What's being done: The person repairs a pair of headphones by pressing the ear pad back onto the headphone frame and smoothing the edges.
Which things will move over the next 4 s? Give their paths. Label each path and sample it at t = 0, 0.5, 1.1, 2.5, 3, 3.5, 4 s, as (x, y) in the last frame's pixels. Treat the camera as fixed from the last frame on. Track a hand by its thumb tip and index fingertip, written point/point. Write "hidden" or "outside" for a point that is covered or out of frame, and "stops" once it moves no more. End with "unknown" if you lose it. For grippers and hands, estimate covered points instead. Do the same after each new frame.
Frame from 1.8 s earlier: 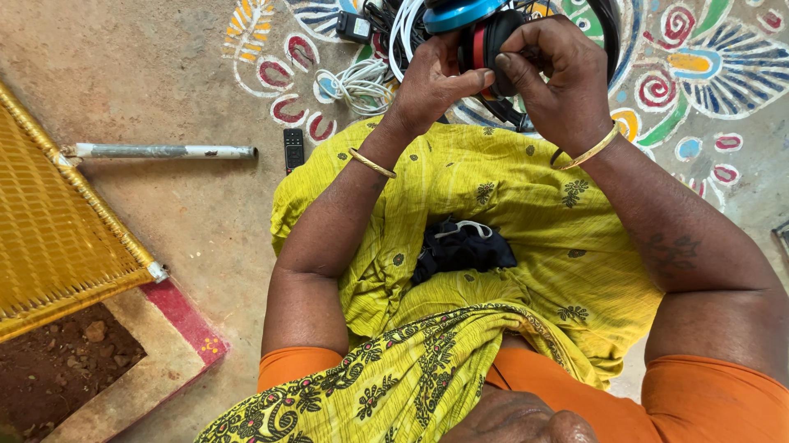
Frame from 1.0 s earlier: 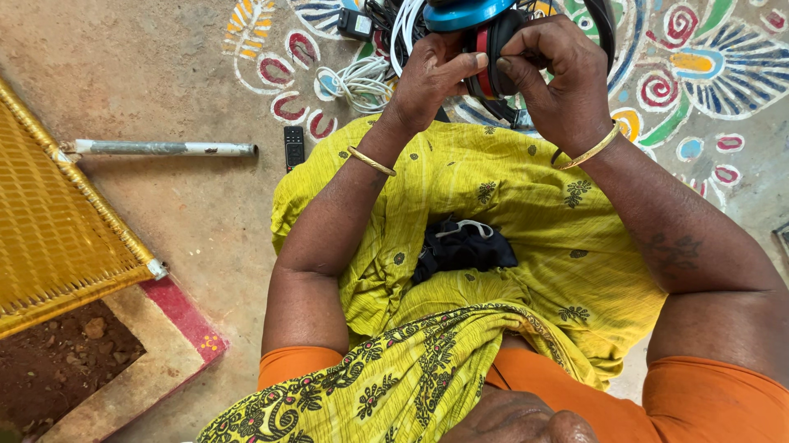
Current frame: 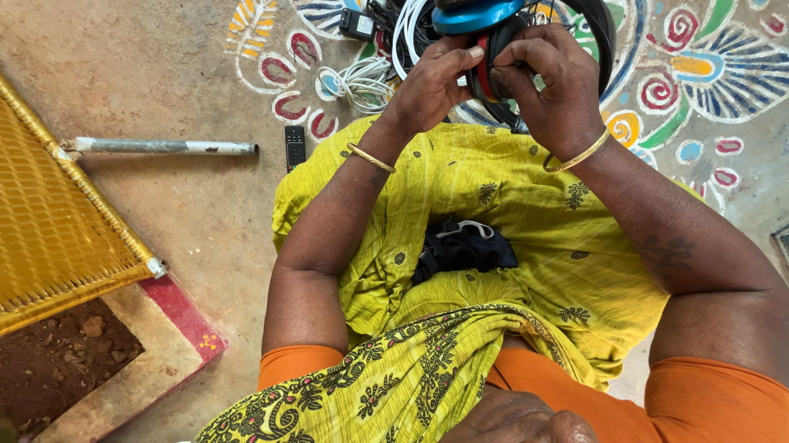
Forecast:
left hand: (468, 50)/(488, 41) (482, 75)/(492, 49) (483, 45)/(494, 36) (470, 33)/(487, 11) (475, 34)/(487, 11) stops
right hand: (497, 73)/(508, 63) (494, 79)/(506, 71) (495, 78)/(498, 68) (504, 56)/(514, 51) (502, 53)/(510, 54) (500, 53)/(510, 52) (495, 51)/(504, 52)

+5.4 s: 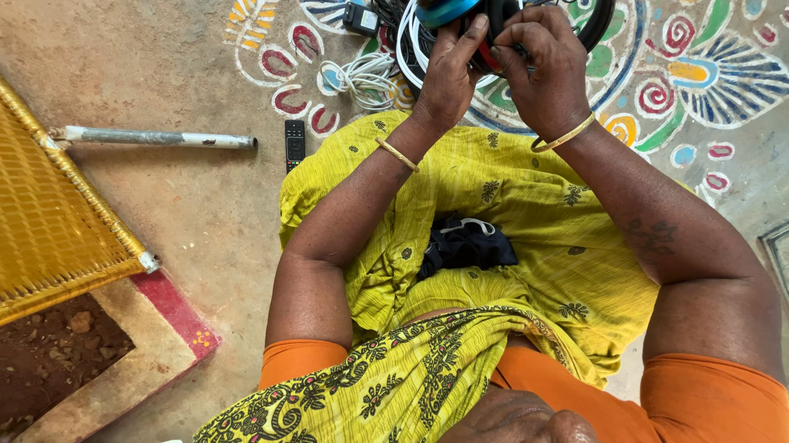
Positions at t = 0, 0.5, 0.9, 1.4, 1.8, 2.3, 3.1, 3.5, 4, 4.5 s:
black headphones with red and blue ear cups: (496, 22) (496, 20) (496, 20) (499, 25) (502, 32) (502, 36) (501, 37) (501, 36) stops
left hand: (479, 36)/(489, 12) (486, 47)/(497, 20) (457, 14)/(481, 9) (451, 17)/(483, 12) (459, 20)/(487, 20) (463, 25)/(491, 22) (464, 27)/(489, 20) (468, 33)/(489, 29) (472, 46)/(477, 19) (473, 49)/(482, 22)
right hand: (498, 47)/(507, 46) (499, 48)/(508, 45) (525, 35)/(531, 37) (521, 45)/(534, 39) (525, 42)/(534, 39) (518, 54)/(525, 49) (511, 54)/(523, 54) (511, 57)/(523, 55) (511, 63)/(520, 56) (505, 69)/(517, 57)

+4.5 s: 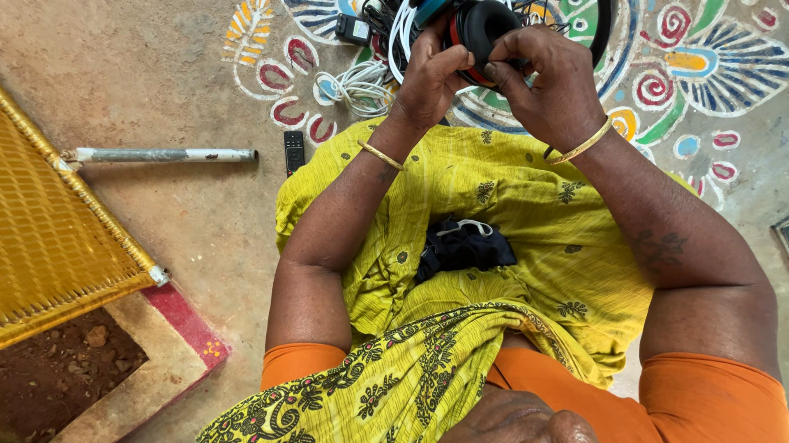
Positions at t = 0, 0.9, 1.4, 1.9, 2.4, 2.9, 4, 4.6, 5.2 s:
left hand: (462, 50)/(469, 22) (472, 59)/(474, 4) (470, 59)/(474, 8) (481, 69)/(482, 15) (484, 72)/(483, 20) (483, 73)/(485, 18) (475, 66)/(487, 24) (473, 60)/(482, 21) (465, 49)/(476, 40)

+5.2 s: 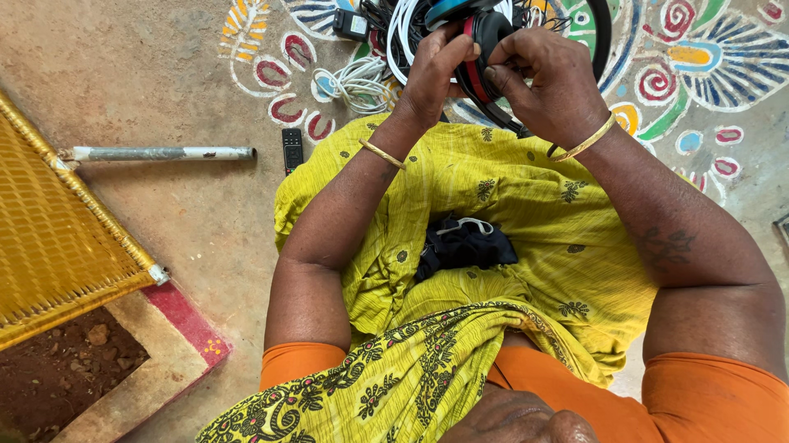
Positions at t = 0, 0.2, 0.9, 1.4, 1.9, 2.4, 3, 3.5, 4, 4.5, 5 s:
left hand: (465, 43)/(476, 34) (461, 37)/(473, 33) (474, 50)/(480, 28) (475, 49)/(478, 21) (481, 51)/(476, 14) (483, 54)/(479, 13) (483, 56)/(479, 8) (478, 49)/(479, 10) stops
right hand: (492, 71)/(502, 65) (493, 72)/(501, 62) (497, 70)/(505, 68) (503, 65)/(508, 64) stops

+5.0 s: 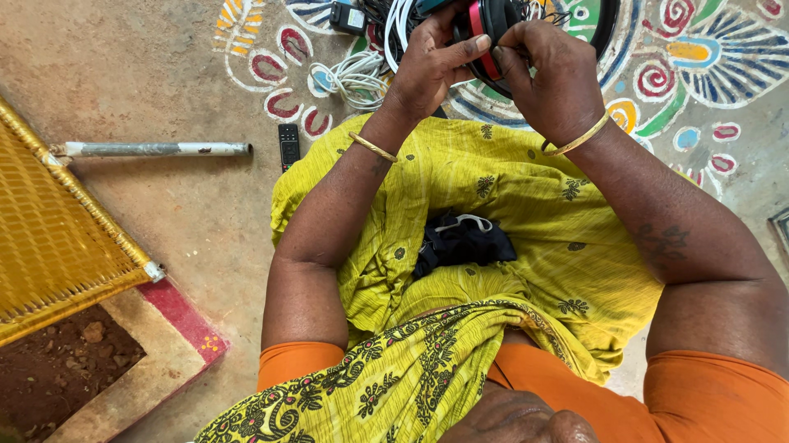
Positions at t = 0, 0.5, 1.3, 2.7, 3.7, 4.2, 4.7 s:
black headphones with red and blue ear cups: (496, 22) (496, 22) (495, 21) (503, 16) (488, 11) (498, 15) (491, 2)
left hand: (479, 42)/(485, 1) (477, 43)/(484, 1) (478, 36)/outside (477, 32)/(485, 19) (458, 28)/(468, 21) (471, 38)/(483, 9) (483, 49)/(481, 0)
right hand: (504, 51)/(511, 48) (502, 56)/(509, 52) (503, 53)/(509, 48) (503, 54)/(513, 44) outside (549, 12)/(560, 12) (499, 43)/(513, 35)

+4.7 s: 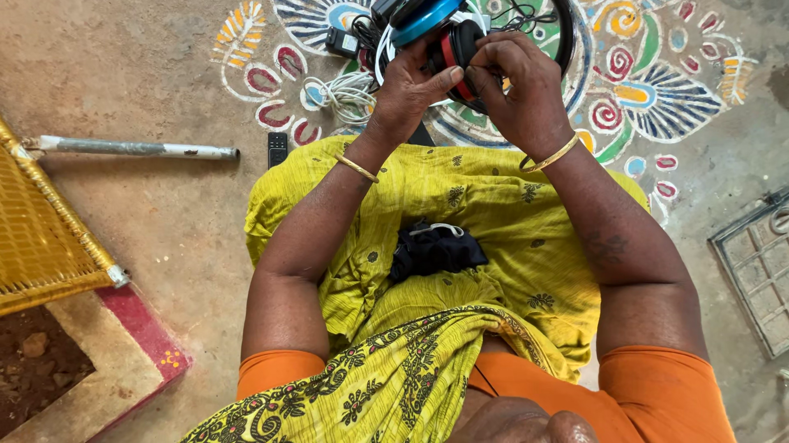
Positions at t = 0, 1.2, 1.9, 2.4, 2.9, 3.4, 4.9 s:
left hand: (456, 73)/(454, 33) (465, 85)/(459, 34) (467, 88)/(461, 45) (471, 91)/(460, 51) (465, 85)/(452, 52) (469, 89)/(455, 55) (475, 101)/(457, 61)

